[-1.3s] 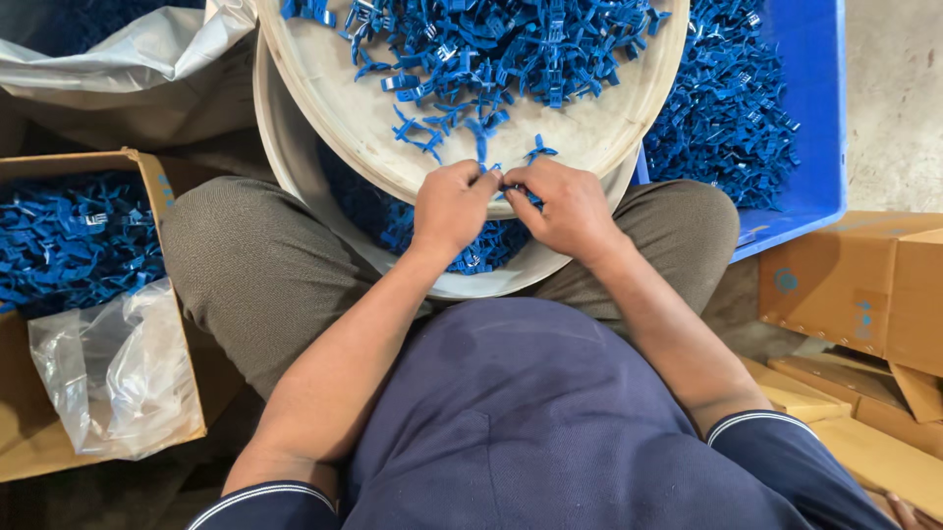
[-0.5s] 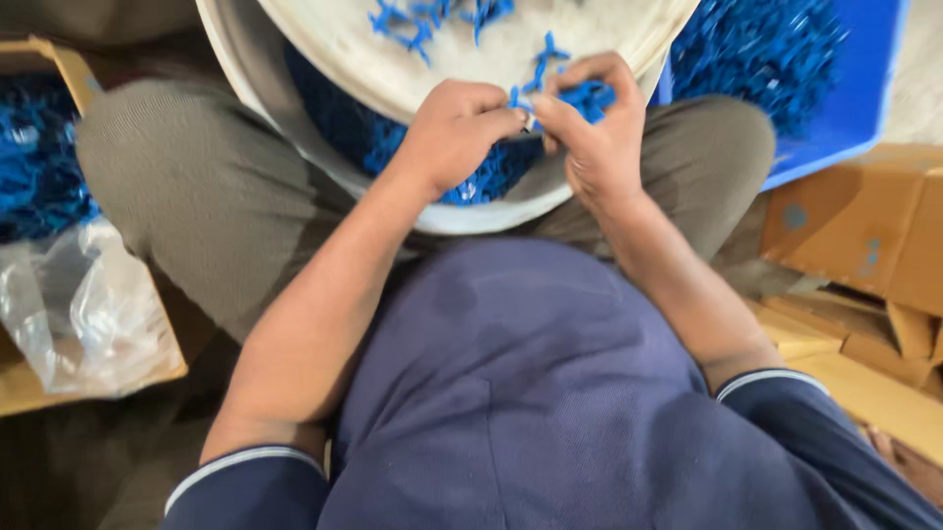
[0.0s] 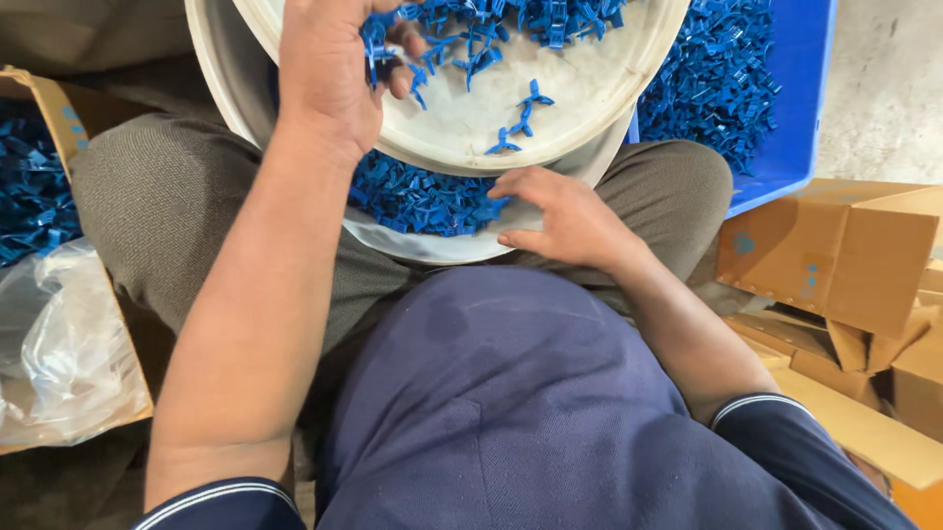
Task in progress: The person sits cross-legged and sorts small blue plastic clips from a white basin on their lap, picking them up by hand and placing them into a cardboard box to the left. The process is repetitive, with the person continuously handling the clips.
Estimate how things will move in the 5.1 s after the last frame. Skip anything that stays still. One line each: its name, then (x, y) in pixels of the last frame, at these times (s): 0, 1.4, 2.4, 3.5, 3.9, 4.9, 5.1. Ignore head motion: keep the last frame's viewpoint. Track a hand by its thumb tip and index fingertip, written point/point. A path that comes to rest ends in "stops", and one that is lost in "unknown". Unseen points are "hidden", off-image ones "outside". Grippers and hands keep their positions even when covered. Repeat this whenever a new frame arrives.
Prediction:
bunch of blue plastic clips: (383, 44) hidden hidden hidden (410, 23) (478, 91) (483, 129)
bunch of blue plastic clips: hidden hidden hidden (533, 20) (581, 15) (557, 110) (565, 128)
left hand: outside outside outside/(416, 5) (481, 0)/(472, 47) outside (492, 46)/(474, 79) (513, 78)/(500, 112)
right hand: (509, 242)/(499, 197) (400, 82)/(403, 55) (448, 76)/(455, 72) (552, 17)/(540, 8) outside/(581, 1) (552, 116)/(547, 104) (550, 136)/(547, 126)

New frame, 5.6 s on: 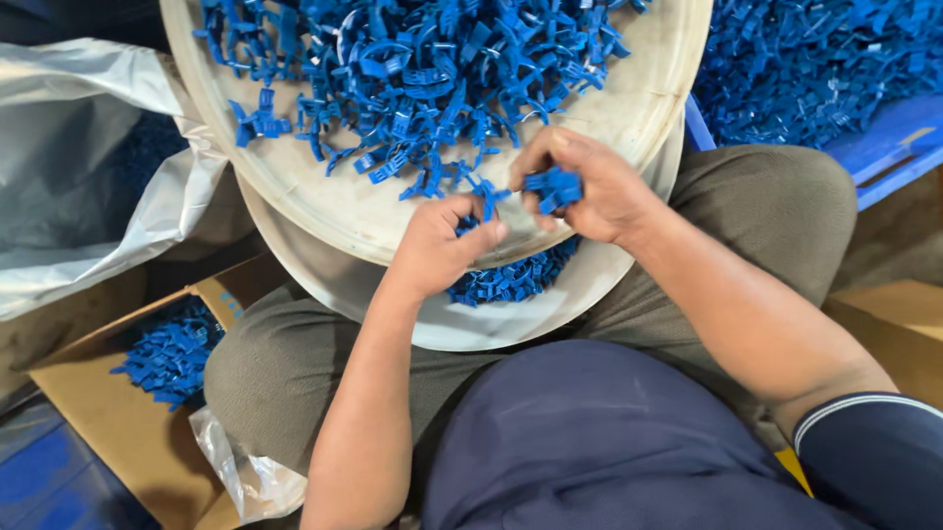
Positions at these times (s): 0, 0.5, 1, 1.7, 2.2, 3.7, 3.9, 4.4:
bunch of blue plastic clips: (471, 218) (425, 209) (374, 211) (372, 210) (370, 209) (377, 212) (375, 215) (381, 205)
bunch of blue plastic clips: (553, 188) (540, 220) hidden hidden hidden hidden hidden hidden
left hand: (501, 227)/(490, 230) (427, 181)/(427, 170) (359, 172)/(362, 162) (376, 161)/(378, 167) (342, 151)/(362, 170) (359, 154)/(367, 164) (344, 152)/(372, 173) (383, 163)/(376, 166)
right hand: (554, 150)/(540, 162) (516, 245)/(510, 224) (464, 205)/(464, 170) (510, 169)/(502, 148) (418, 175)/(407, 150) (470, 179)/(480, 167) (417, 197)/(411, 177) (438, 176)/(426, 165)

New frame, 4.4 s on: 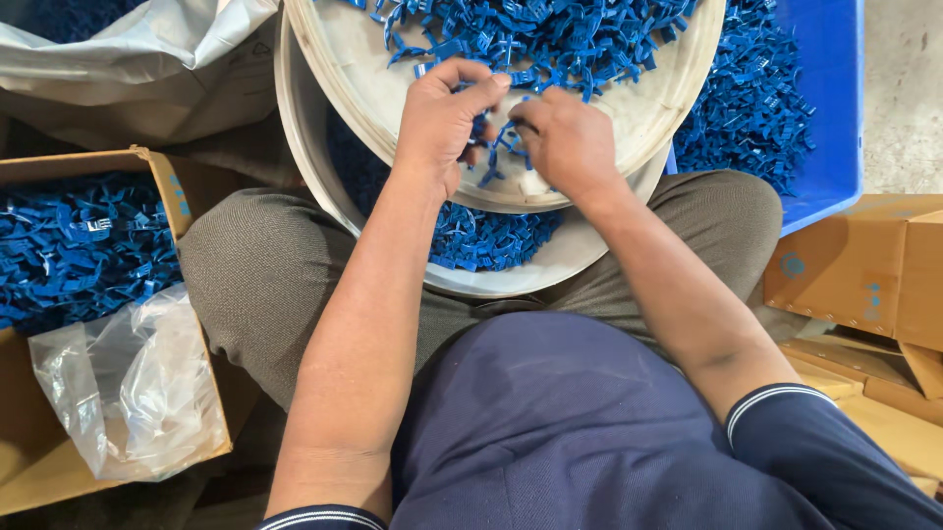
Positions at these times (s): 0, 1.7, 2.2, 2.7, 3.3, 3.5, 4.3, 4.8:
bunch of blue plastic clips: hidden (543, 163) (560, 175) (583, 216) hidden hidden hidden hidden
right hand: (521, 129)/(517, 114) (530, 187)/(530, 158) (554, 183)/(553, 168) (572, 232)/(569, 217) (594, 195)/(593, 182) (585, 201)/(581, 187) (583, 155)/(587, 132) (537, 166)/(530, 142)

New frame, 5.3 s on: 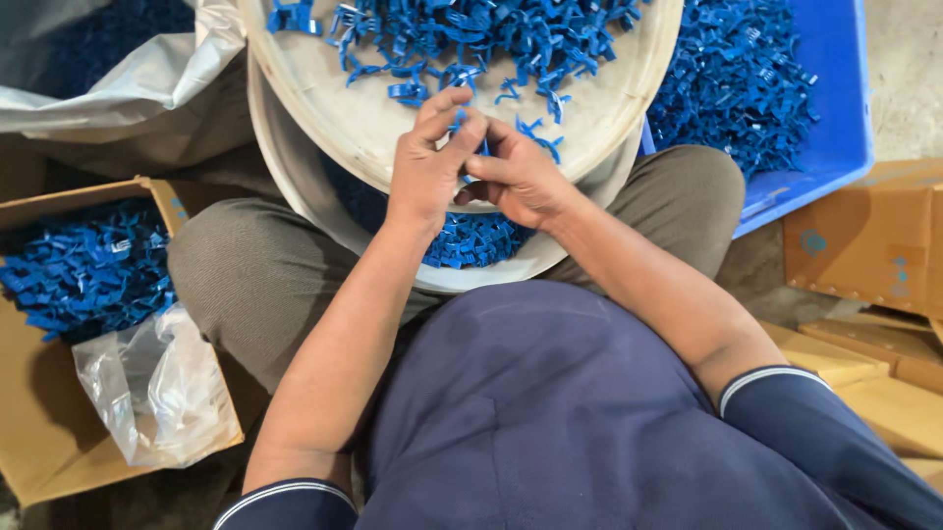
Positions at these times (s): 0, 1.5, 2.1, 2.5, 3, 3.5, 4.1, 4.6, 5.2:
bunch of blue plastic clips: (460, 130) (470, 163) (450, 178) (482, 165) (422, 160) (429, 161) (438, 167) (388, 143) (398, 143)
bunch of blue plastic clips: hidden (518, 170) (519, 129) (526, 129) (528, 217) hidden hidden hidden hidden
left hand: (475, 127)/(480, 125) (495, 152)/(488, 157) (460, 139)/(455, 125) (511, 158)/(503, 164) (418, 122)/(419, 117) (433, 120)/(432, 115) (425, 101)/(451, 119) (372, 92)/(372, 90) (395, 96)/(394, 94)
right hand: (480, 155)/(466, 121) (509, 179)/(505, 165) (508, 141)/(509, 126) (501, 134)/(504, 121) (528, 227)/(523, 216) (514, 119)/(501, 95) (514, 106)/(513, 87) (498, 182)/(496, 172) (521, 161)/(512, 152)

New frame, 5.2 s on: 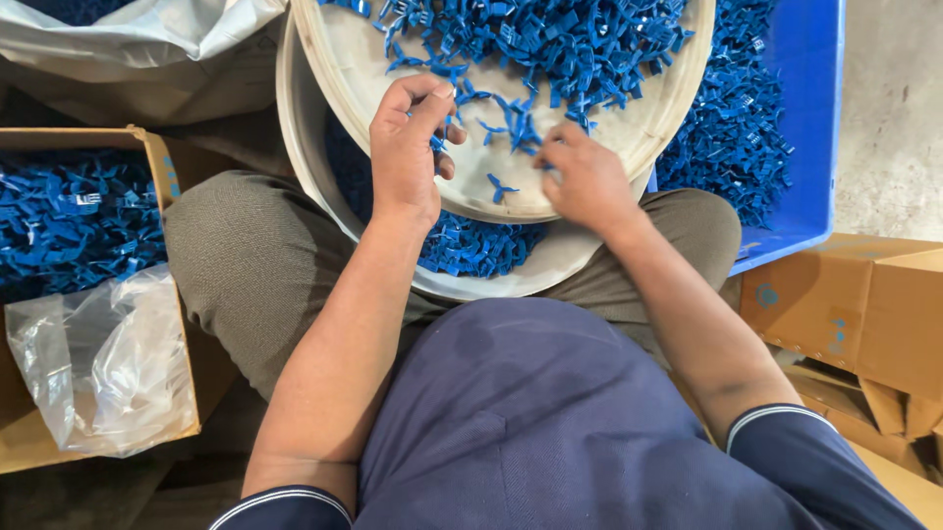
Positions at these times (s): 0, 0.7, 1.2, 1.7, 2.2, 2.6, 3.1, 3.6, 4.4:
bunch of blue plastic clips: (439, 140) (464, 156) (478, 138) (473, 149) (468, 160) (474, 153) (500, 156) (504, 141) (470, 152)
bunch of blue plastic clips: hidden hidden (537, 181) (590, 155) (559, 123) (548, 110) (541, 123) (530, 146) (561, 138)
left hand: (446, 92)/(442, 90) (477, 115)/(475, 114) (514, 143)/(500, 160) (526, 178)/(511, 201) (485, 121)/(485, 119) (518, 154)/(504, 143) (522, 162)/(494, 179) (521, 144)/(524, 168) (471, 111)/(484, 113)
right hand: (544, 176)/(537, 165) (532, 146)/(535, 131) (525, 195)/(529, 176) (580, 139)/(588, 139) (533, 133)/(539, 114) (521, 120)/(537, 112) (513, 122)/(525, 123) (527, 112)/(529, 112) (545, 134)/(539, 114)

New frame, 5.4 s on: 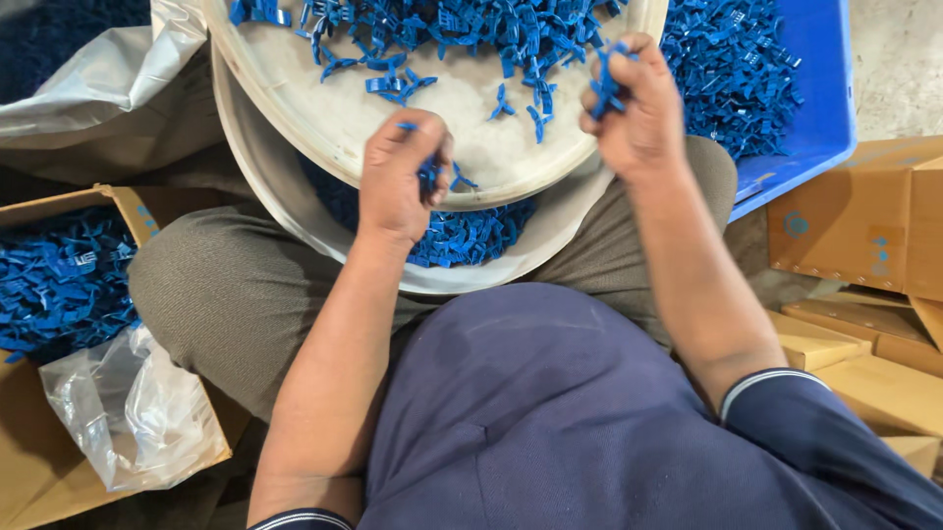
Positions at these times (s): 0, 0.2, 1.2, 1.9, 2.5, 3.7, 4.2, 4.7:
bunch of blue plastic clips: (427, 174) (424, 158) (435, 146) (462, 165) (390, 152) hidden (313, 113) (343, 118)
bunch of blue plastic clips: (609, 82) (537, 218) hidden hidden hidden hidden hidden hidden
bunch of blue plastic clips: hidden hidden (476, 172) (538, 118) (483, 157) hidden hidden hidden
left hand: (433, 125)/(435, 133) (415, 117)/(429, 126) (472, 136)/(469, 146) (488, 164)/(482, 180) (374, 105)/(379, 97) unknown
right hand: (612, 61)/(622, 48) (536, 234)/(532, 218) (481, 177)/(480, 157) (516, 127)/(524, 115) (453, 187)/(461, 138) (464, 130)/(449, 119) (425, 128)/(383, 94) (496, 128)/(476, 92)

